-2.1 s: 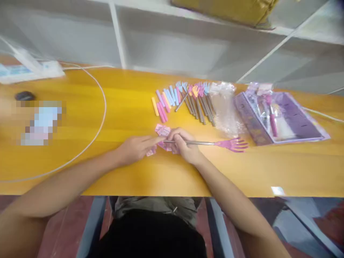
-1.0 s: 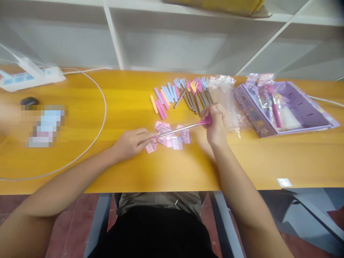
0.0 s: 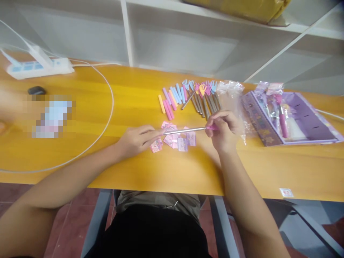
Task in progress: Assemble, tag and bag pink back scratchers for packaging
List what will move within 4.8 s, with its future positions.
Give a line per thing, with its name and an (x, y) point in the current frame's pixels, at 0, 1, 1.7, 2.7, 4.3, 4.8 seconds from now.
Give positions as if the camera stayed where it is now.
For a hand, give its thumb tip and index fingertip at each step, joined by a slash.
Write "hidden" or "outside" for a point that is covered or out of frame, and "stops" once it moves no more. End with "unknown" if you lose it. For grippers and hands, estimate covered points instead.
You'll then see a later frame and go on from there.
pink telescopic back scratcher: (184, 130) (174, 138) (173, 130) (165, 132) (212, 111) (194, 103)
left hand: (157, 138)/(163, 132) (161, 143)/(165, 140) (160, 134)/(156, 133) (156, 136)/(158, 131) (129, 98)/(127, 100) (119, 92)/(116, 94)
right hand: (215, 117)/(212, 119) (191, 126)/(190, 120) (191, 128)/(196, 118) (177, 134)/(170, 130) unknown

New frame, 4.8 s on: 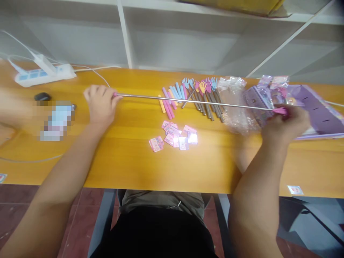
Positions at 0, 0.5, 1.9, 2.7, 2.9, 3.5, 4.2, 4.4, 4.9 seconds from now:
pink telescopic back scratcher: (193, 102) (189, 104) (157, 123) (154, 117) (166, 112) (196, 98) (196, 105) (193, 103) (183, 99)
left hand: (119, 94)/(116, 96) (121, 96)/(116, 98) (153, 122)/(146, 123) (146, 113)/(132, 120) (142, 109)/(131, 117) (122, 92)/(108, 100) (123, 101)/(123, 102) (123, 102)/(125, 104) (124, 102)/(126, 104)

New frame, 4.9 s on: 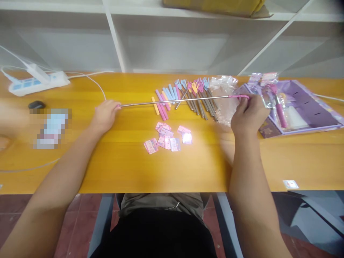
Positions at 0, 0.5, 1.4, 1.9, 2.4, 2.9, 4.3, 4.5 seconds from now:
pink telescopic back scratcher: (176, 100) (152, 118) (161, 117) (156, 113) (155, 113) (158, 123) (189, 106) (184, 110)
left hand: (118, 106)/(120, 108) (139, 118)/(140, 119) (142, 124)/(142, 123) (141, 121)/(141, 123) (141, 122)/(141, 123) (144, 125)/(148, 125) (127, 109)/(127, 111) (137, 118)/(140, 114)
right hand: (247, 102)/(241, 97) (172, 117)/(175, 118) (185, 114)/(183, 112) (223, 106)/(233, 99) (229, 117)/(238, 111) (174, 125)/(170, 121) (253, 112)/(248, 100) (237, 108)/(229, 100)

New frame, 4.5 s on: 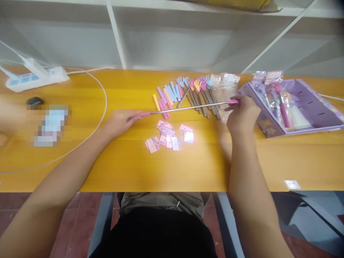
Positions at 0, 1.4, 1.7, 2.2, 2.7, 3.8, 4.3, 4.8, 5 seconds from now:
pink telescopic back scratcher: (186, 108) (153, 106) (153, 107) (149, 94) (173, 122) (181, 119) (168, 131) (180, 119) (172, 126)
clear plastic bag: hidden hidden hidden (232, 80) (136, 125) (124, 118) (126, 120) (132, 118) (140, 126)
left hand: (138, 116)/(141, 112) (139, 113)/(143, 111) (139, 114)/(143, 112) (135, 112)/(143, 106) (161, 148)/(162, 144) (135, 114)/(131, 126) (143, 117)/(143, 122) (146, 125)/(142, 134) (155, 133)/(154, 133)
right hand: (240, 107)/(232, 98) (220, 111)/(235, 105) (220, 114)/(235, 107) (237, 97)/(233, 100) (160, 140)/(159, 140) (184, 122)/(178, 135) (170, 134)/(169, 145) (172, 129)/(171, 129) (162, 136)/(166, 139)

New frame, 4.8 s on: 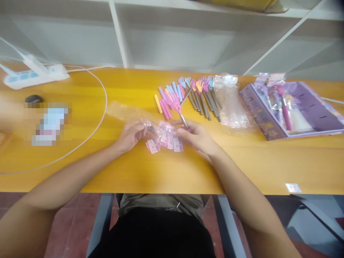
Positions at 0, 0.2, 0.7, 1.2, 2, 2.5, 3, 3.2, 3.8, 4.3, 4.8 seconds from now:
pink telescopic back scratcher: (183, 120) (175, 128) (178, 128) (175, 134) (170, 136) (162, 142) (158, 128) (155, 128) (144, 126) (136, 129) (130, 130)
clear plastic bag: (134, 118) (142, 127) (129, 119) (132, 120) (134, 122) (135, 133) (134, 121) (134, 122) (103, 115) (122, 122) (118, 124)
left hand: (148, 126)/(144, 135) (157, 134)/(156, 133) (146, 117)/(143, 121) (150, 124)/(146, 126) (156, 133)/(156, 132) (162, 144)/(162, 145) (155, 131)/(149, 126) (155, 131)/(152, 127) (155, 132)/(155, 127) (160, 142)/(161, 137) (164, 149)/(164, 145)
right hand: (175, 130)/(173, 130) (164, 137)/(167, 140) (181, 132)/(181, 140) (177, 136)/(182, 146) (171, 138)/(170, 142) (164, 144)/(161, 125) (169, 135)/(174, 141) (168, 137)/(169, 139) (169, 137)/(167, 131) (168, 150)/(172, 145) (167, 146)/(168, 145)

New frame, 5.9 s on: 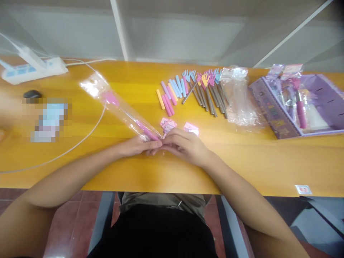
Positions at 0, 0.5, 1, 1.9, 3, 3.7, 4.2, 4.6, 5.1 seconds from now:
pink telescopic back scratcher: (134, 120) (142, 117) (142, 115) (137, 115) (139, 120) (154, 116) (158, 110) (168, 136) (162, 140)
clear plastic bag: (123, 110) (137, 112) (138, 111) (128, 105) (130, 111) (150, 106) (155, 100) (170, 132) (164, 131)
left hand: (164, 144)/(156, 152) (162, 139)/(158, 149) (163, 142)/(159, 148) (165, 152)/(161, 150) (165, 152)/(162, 150) (165, 155)/(163, 153) (164, 152)/(162, 152) (151, 121)/(150, 114) (154, 131)/(162, 123)
right hand: (164, 148)/(162, 146) (165, 149)/(161, 148) (165, 147)/(164, 147) (163, 145)/(168, 147) (165, 143)/(173, 151) (164, 148)/(170, 155) (167, 145)/(175, 153) (160, 155)/(164, 155) (156, 171)/(165, 171)

